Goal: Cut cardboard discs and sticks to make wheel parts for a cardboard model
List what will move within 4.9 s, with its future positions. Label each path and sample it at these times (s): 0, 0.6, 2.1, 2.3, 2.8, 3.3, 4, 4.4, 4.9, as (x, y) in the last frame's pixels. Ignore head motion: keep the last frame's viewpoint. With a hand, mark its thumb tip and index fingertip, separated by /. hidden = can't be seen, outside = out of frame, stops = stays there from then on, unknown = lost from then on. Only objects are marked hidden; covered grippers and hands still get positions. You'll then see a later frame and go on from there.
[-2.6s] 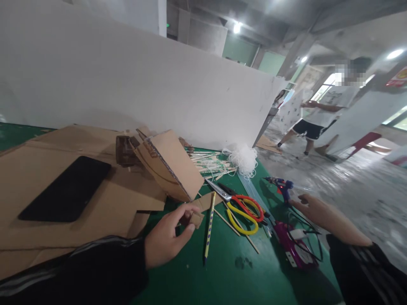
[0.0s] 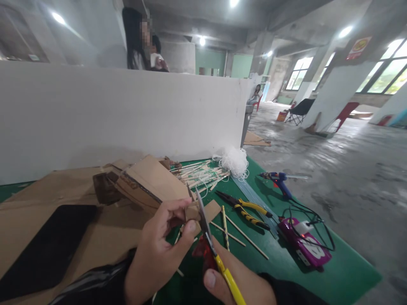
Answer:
small cardboard disc piece: (193, 213) (193, 213) (192, 215) (188, 219) (186, 218) (185, 218) (189, 224) stops
left hand: (189, 221)/(189, 205) (191, 221)/(188, 208) (190, 221)/(187, 206) (192, 219)/(190, 221) (188, 218)/(189, 239) (190, 219)/(189, 238) (197, 226)/(199, 249) (196, 225)/(196, 246) (192, 225)/(192, 246)
right hand: (201, 294)/(195, 256) (206, 272)/(203, 263) (209, 268)/(200, 267) (207, 271)/(200, 270) (205, 275)/(202, 275) (205, 277)/(207, 278) (204, 293)/(203, 265) unknown

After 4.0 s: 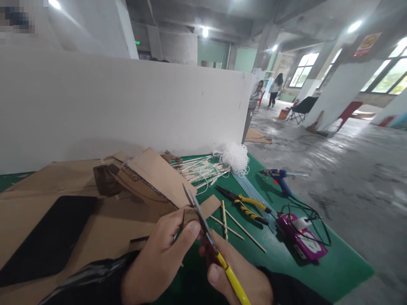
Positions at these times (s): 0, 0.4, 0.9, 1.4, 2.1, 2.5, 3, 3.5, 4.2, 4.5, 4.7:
small cardboard disc piece: (190, 217) (191, 216) (190, 214) (190, 214) (188, 216) (188, 213) (185, 215) (186, 214) (184, 215) stops
left hand: (198, 219)/(200, 241) (197, 218)/(197, 238) (193, 217)/(193, 238) (197, 216)/(197, 239) (195, 216)/(188, 242) (192, 215)/(187, 230) (190, 217)/(190, 230) (191, 217)/(197, 224) (185, 219)/(189, 229) (184, 216)/(176, 228) (183, 219)/(170, 233)

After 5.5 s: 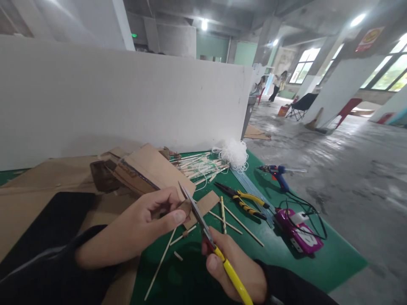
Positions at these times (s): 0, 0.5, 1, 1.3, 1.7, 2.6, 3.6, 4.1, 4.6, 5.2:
scissors with red and yellow handles: (208, 236) (210, 236) (208, 238) (208, 237) (208, 237) (210, 237) (208, 239) (209, 238) (221, 228) (229, 222)
small cardboard disc piece: (184, 208) (188, 205) (188, 206) (188, 206) (187, 206) (186, 205) (177, 206) (182, 206) (180, 219) hidden
left hand: (184, 211)/(171, 220) (182, 202)/(182, 217) (182, 210)/(181, 225) (182, 208)/(178, 225) (182, 209)/(179, 226) (179, 206)/(171, 225) (174, 201)/(159, 218) (176, 200)/(162, 218) (179, 211)/(161, 230) (196, 242)/(199, 239)
right hand: (206, 259)/(206, 258) (208, 260)/(201, 255) (207, 258)/(202, 261) (206, 257)/(204, 261) (208, 259)/(201, 259) (210, 262)/(212, 264) (208, 261)/(213, 262) (209, 259)/(202, 264) (218, 242)/(222, 255) (221, 229)/(217, 245)

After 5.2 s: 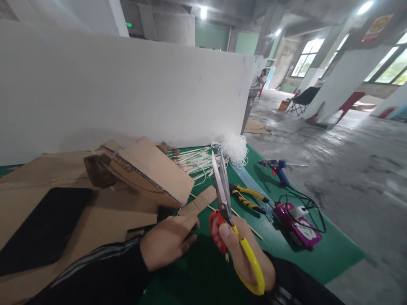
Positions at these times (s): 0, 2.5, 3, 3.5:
scissors with red and yellow handles: (228, 217) (221, 221) (220, 221) (218, 221)
flat cardboard box section: (151, 171) (143, 179) (152, 183) (159, 184)
open cardboard model with sticks: (99, 169) (116, 156) (121, 157) (124, 161)
left hand: (194, 237)/(198, 233) (90, 154)/(84, 156) (108, 168)/(103, 172) (94, 145)/(88, 145)
right hand: (220, 225)/(215, 240) (213, 229)/(214, 245) stops

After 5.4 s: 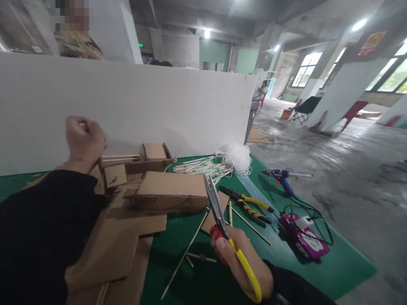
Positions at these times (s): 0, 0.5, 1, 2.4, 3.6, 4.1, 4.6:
small cardboard disc piece: hidden hidden hidden hidden (200, 197) (209, 193) (212, 197)
right hand: (218, 239)/(218, 253) (217, 240)/(216, 252) (217, 240)/(218, 255) (218, 242)/(218, 257) (226, 253)/(212, 236) unknown

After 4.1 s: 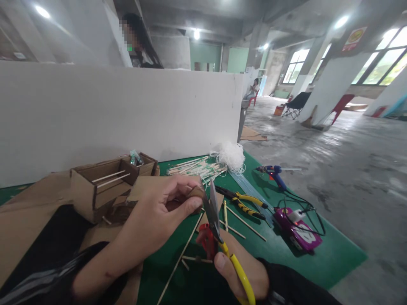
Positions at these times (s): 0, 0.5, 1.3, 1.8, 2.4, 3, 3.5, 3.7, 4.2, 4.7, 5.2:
left hand: (201, 200)/(200, 190) (202, 203)/(198, 196) (203, 202)/(197, 194) (202, 203)/(196, 195) (203, 205)/(200, 199) (205, 205)/(203, 199) (203, 203)/(203, 197) (203, 203)/(200, 198) stops

